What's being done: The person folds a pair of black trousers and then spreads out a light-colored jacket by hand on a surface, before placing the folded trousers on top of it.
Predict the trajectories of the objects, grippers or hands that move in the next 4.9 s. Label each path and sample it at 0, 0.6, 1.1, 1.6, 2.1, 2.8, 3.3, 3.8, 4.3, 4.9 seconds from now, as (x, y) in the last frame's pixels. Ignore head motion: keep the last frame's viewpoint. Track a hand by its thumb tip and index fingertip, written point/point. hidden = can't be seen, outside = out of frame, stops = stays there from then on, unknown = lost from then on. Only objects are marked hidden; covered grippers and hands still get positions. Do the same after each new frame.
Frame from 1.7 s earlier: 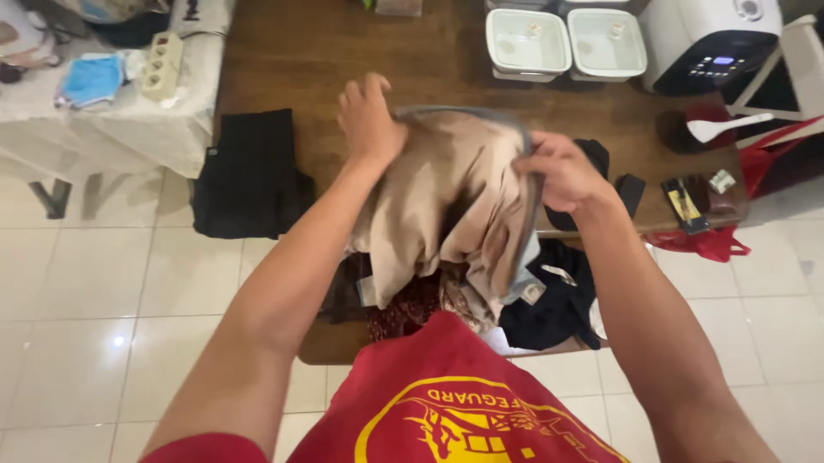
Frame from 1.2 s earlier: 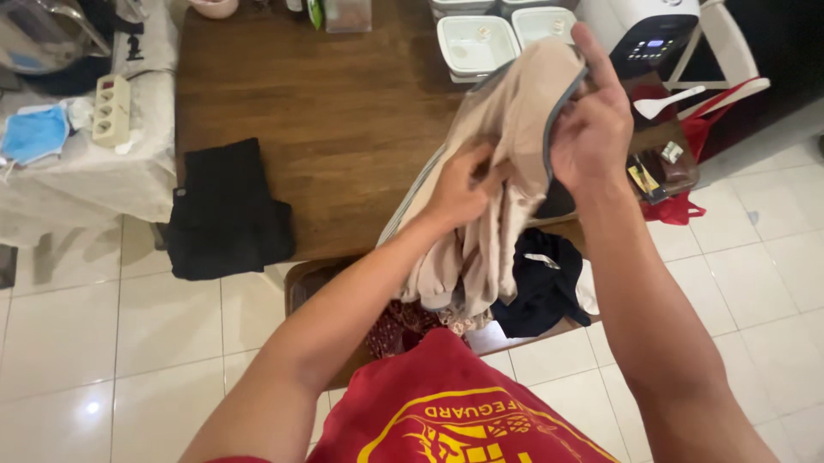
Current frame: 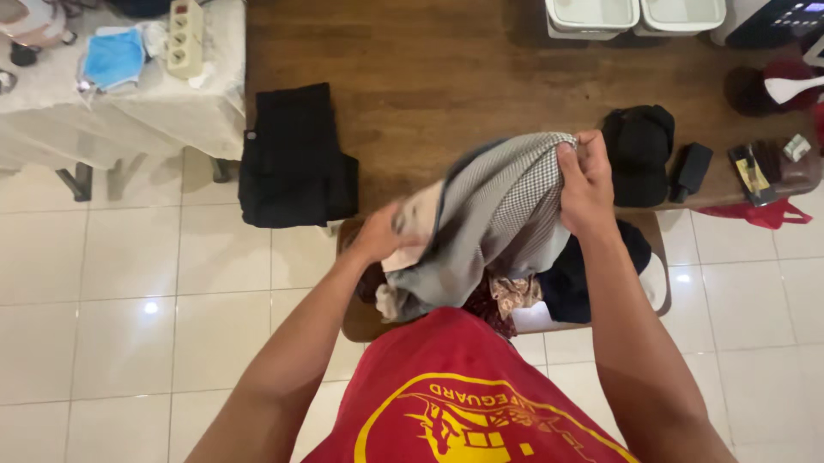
beige jacket with checkered lining: (476, 219) (474, 164) (431, 83) (427, 95) (419, 95) (418, 115) (425, 120) (458, 97) (452, 88) (420, 105)
left hand: (419, 235)/(402, 196) (409, 111)/(406, 100) (367, 80)/(345, 65) (311, 166)/(305, 160) (372, 181)/(332, 143) (332, 229)/(294, 234) (341, 206)/(330, 203) (426, 171)/(412, 122) (482, 159)/(481, 87) (430, 210)/(414, 175)
right hand: (562, 145)/(567, 145) (561, 130)/(565, 95) (541, 83)/(554, 58) (545, 140)/(562, 130) (475, 168)/(473, 145) (511, 188)/(544, 168) (544, 171)/(558, 163) (536, 144)/(546, 107) (508, 154)/(498, 131) (501, 135)/(505, 122)

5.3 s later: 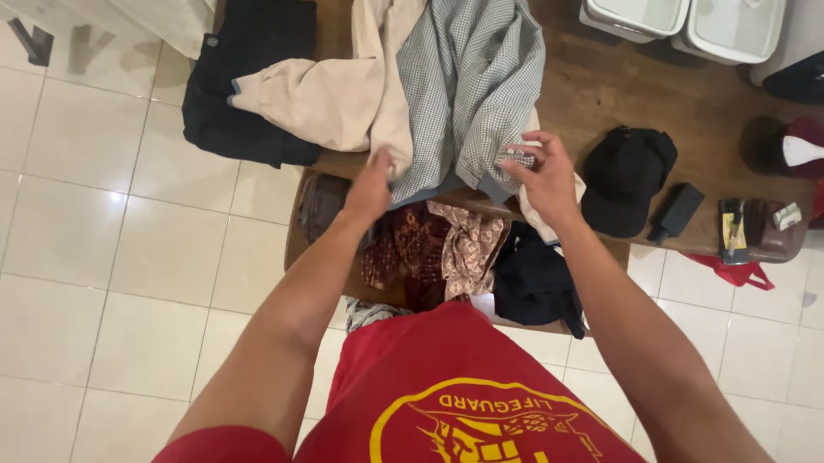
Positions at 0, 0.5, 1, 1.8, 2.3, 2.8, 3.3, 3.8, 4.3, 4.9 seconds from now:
beige jacket with checkered lining: (425, 96) (441, 80) (469, 79) (461, 94) stops
left hand: (382, 190)/(389, 155) (436, 109)/(434, 98) (516, 166)/(528, 150) (506, 172)/(508, 169) (509, 180)/(509, 171) (510, 181)/(507, 179) (507, 174)/(517, 167) (507, 181)/(519, 165) (503, 171)/(509, 157) (503, 171)/(507, 163)
right hand: (507, 165)/(523, 144) (557, 134)/(553, 126) (545, 160)/(547, 148) (536, 181)/(538, 167) (528, 183)/(531, 169) (523, 190)/(523, 177) (546, 177)/(547, 166) (535, 183)/(536, 171) (526, 188)/(529, 174) (533, 174)/(534, 162)

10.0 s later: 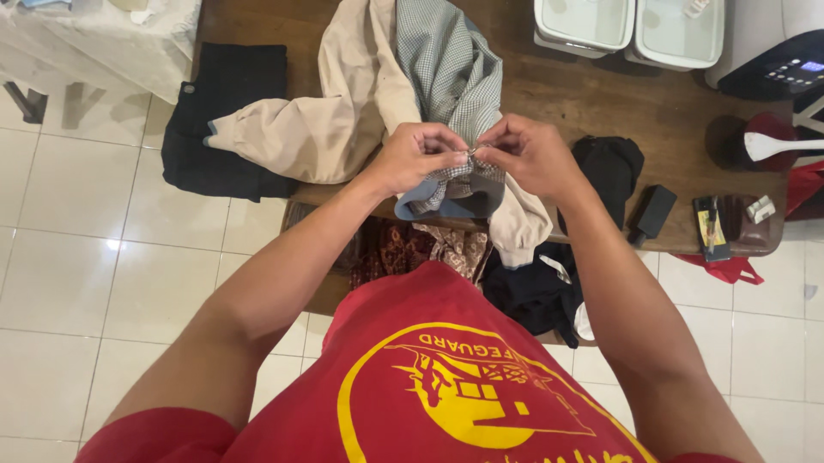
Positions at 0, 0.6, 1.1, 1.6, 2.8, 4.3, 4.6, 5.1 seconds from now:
left hand: (460, 160)/(463, 150) (457, 160)/(462, 153) (459, 163)/(463, 156) (463, 166)/(466, 161) (452, 158)/(451, 141) (445, 151)/(445, 141) (446, 155)/(451, 146) (449, 150)/(453, 140)
right hand: (480, 154)/(484, 143) (484, 158)/(485, 150) (480, 162)/(481, 148) (481, 172)/(480, 163) (470, 162)/(466, 147) (462, 156)/(456, 146) stops

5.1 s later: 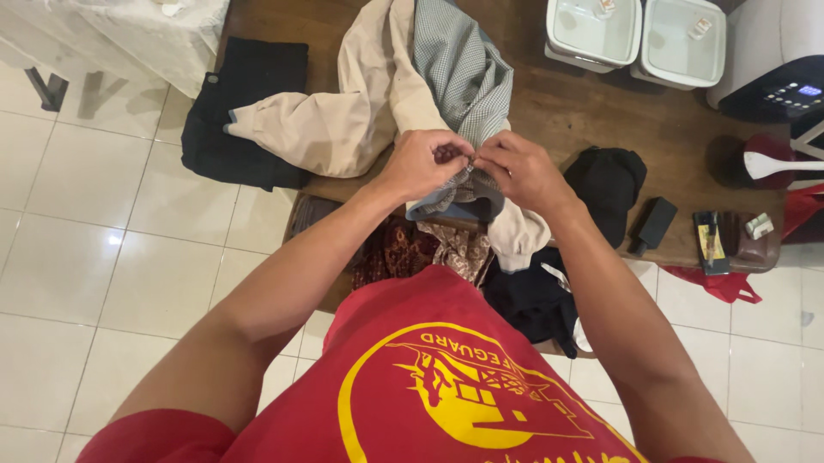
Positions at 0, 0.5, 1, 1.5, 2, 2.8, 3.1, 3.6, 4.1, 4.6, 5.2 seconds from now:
left hand: (464, 160)/(469, 151) (460, 161)/(464, 153) (452, 149)/(454, 138) (454, 152)/(457, 141) (457, 149)/(459, 142) (459, 145)/(455, 140) (465, 151)/(462, 143) (469, 164)/(466, 157) (468, 162)/(466, 158) stops
right hand: (477, 167)/(476, 156) (475, 164)/(471, 154) (465, 156)/(465, 139) (467, 157)/(469, 144) (466, 154)/(474, 142) (488, 132)/(484, 107) (480, 137)/(489, 113) (484, 153)/(493, 128) (485, 154)/(504, 130) (483, 157)/(507, 136) (477, 164)/(488, 142)

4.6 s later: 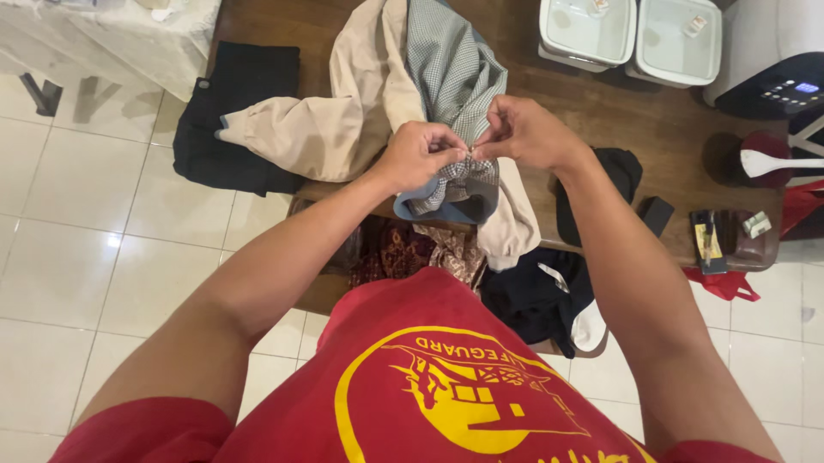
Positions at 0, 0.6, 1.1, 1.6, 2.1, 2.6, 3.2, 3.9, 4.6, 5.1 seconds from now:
beige jacket with checkered lining: (415, 98) (419, 96) (416, 97) (411, 92) (382, 114) (393, 110) (399, 117) (404, 117) (429, 118) (472, 125)
left hand: (462, 155)/(465, 151) (462, 152)/(464, 148) (458, 153)/(458, 147) (445, 159)/(446, 152) (390, 184)/(393, 176) (408, 158)/(406, 153) (423, 175)/(420, 163) (412, 163)/(418, 164) (458, 170)/(451, 166) (518, 3)/(505, 17)
right hand: (479, 152)/(502, 130) (473, 160)/(484, 136) (472, 154)/(471, 140) (464, 165)/(464, 155) (414, 164)/(411, 173) (427, 166)/(431, 148) (435, 178)/(433, 160) (428, 181)/(427, 167) (457, 186)/(458, 185) (519, 140)/(521, 138)

